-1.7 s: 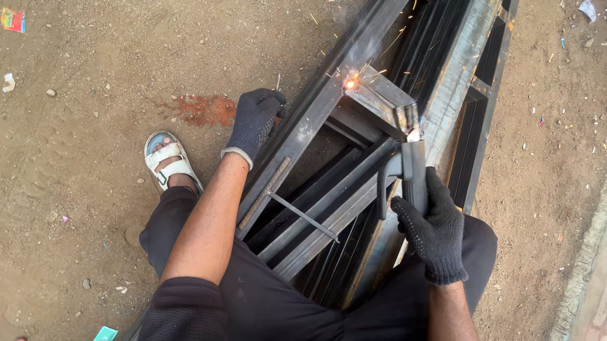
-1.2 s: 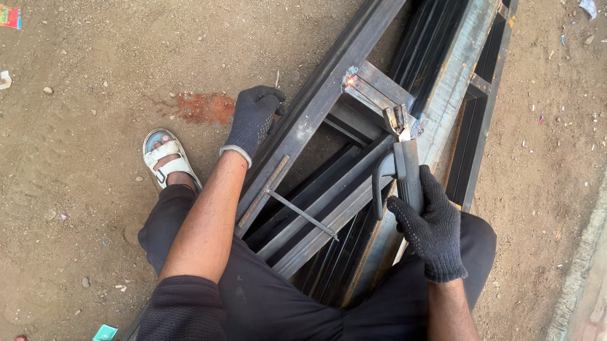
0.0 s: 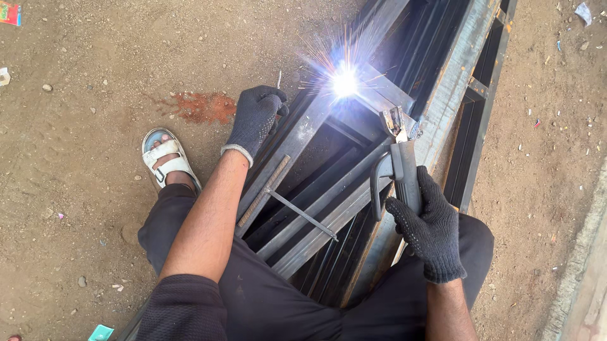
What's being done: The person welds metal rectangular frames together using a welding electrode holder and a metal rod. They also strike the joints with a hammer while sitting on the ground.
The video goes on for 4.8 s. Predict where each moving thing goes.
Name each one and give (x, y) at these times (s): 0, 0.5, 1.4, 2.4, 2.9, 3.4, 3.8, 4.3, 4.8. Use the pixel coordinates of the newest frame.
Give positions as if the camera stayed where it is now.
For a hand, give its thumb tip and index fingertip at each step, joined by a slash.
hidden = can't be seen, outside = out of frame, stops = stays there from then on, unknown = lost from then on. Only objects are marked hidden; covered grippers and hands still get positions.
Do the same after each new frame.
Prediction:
welding electrode holder with electrode: (403, 169) (413, 167) (401, 166) (400, 167) (404, 167) (398, 169) (398, 168) (402, 171) (410, 155)
right hand: (388, 203)/(418, 171) (394, 199)/(427, 169) (385, 199)/(415, 166) (384, 200)/(416, 168) (386, 201)/(420, 170) (383, 200)/(414, 169) (383, 201)/(413, 169) (386, 204)/(418, 173) (391, 182)/(425, 153)

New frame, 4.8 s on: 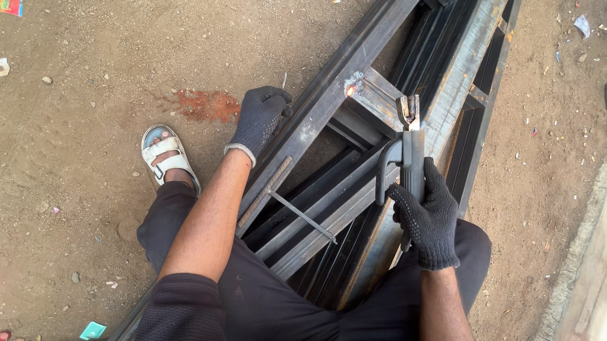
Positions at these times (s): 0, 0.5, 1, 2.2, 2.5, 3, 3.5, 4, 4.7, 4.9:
welding electrode holder with electrode: (412, 161) (432, 166) (353, 148) (367, 112) (462, 169) (483, 205) (469, 199) (480, 214) (496, 216) (497, 219)
short thin metal rod: (284, 83) (278, 88) (256, 107) (237, 150) (240, 169) (266, 175) (261, 170) (258, 167) (372, 166) (359, 158)
left hand: (283, 102)/(291, 102) (275, 107)/(285, 107) (255, 136)/(264, 130) (249, 173)/(250, 165) (247, 192)/(249, 184) (281, 197)/(280, 186) (264, 192)/(261, 179) (260, 192)/(265, 181) (366, 181)/(354, 178) (362, 164)/(346, 167)
right hand: (392, 187)/(426, 160) (412, 193)/(445, 163) (353, 178)/(370, 144) (361, 137)/(364, 123) (430, 196)/(431, 181) (449, 216)/(456, 209) (440, 212)/(445, 206) (446, 229)/(451, 220) (475, 228)/(472, 218) (478, 231)/(473, 220)

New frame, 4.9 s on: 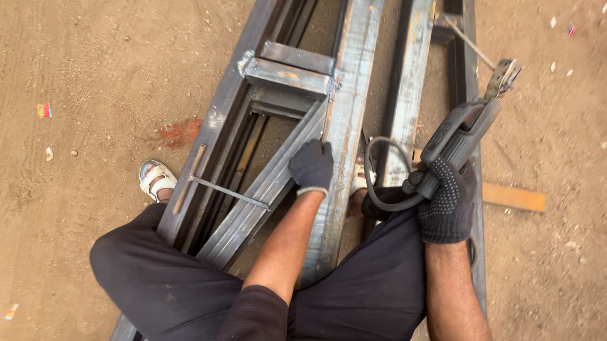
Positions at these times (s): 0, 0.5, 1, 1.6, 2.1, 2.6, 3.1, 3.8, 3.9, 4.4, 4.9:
welding electrode holder with electrode: (462, 135) (465, 139) (469, 139) (462, 142) (460, 146) (457, 146) (456, 151) (454, 154) (450, 156) (420, 185) (374, 198)
short thin metal rod: (324, 135) (322, 126) hidden hidden (327, 129) (304, 117) (335, 144) (339, 138) (340, 136) (279, 131) (253, 137)
left hand: (328, 140)/(318, 149) (327, 134)/(316, 140) (316, 147)/(305, 150) (331, 143)/(315, 157) (326, 137)/(313, 133) (305, 135)/(305, 143) (327, 154)/(319, 150) (325, 150)/(321, 144) (325, 150)/(321, 142) (281, 152)/(276, 153) (260, 149)/(257, 154)
right hand: (435, 159)/(437, 149) (442, 162)/(443, 154) (447, 167)/(447, 153) (438, 167)/(438, 158) (439, 170)/(439, 159) (441, 172)/(439, 161) (441, 175)/(439, 163) (440, 179)/(433, 170) (439, 181)/(430, 174) (412, 207)/(404, 202) (365, 215)/(358, 219)

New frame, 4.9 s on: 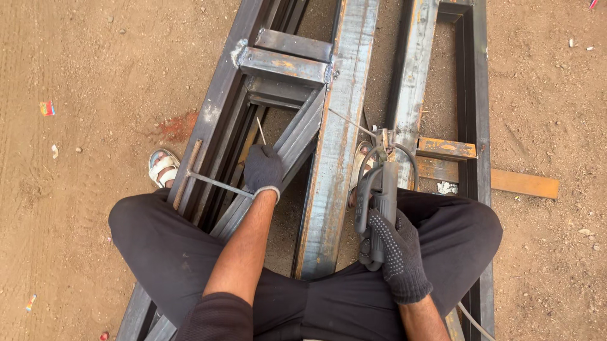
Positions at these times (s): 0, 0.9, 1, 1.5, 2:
welding electrode holder with electrode: (383, 194) (395, 186) (387, 185) (385, 182) (378, 182)
right hand: (373, 211)/(368, 215) (386, 200)/(380, 198) (379, 200)/(372, 199) (374, 199)/(368, 200) (367, 201)/(362, 201)

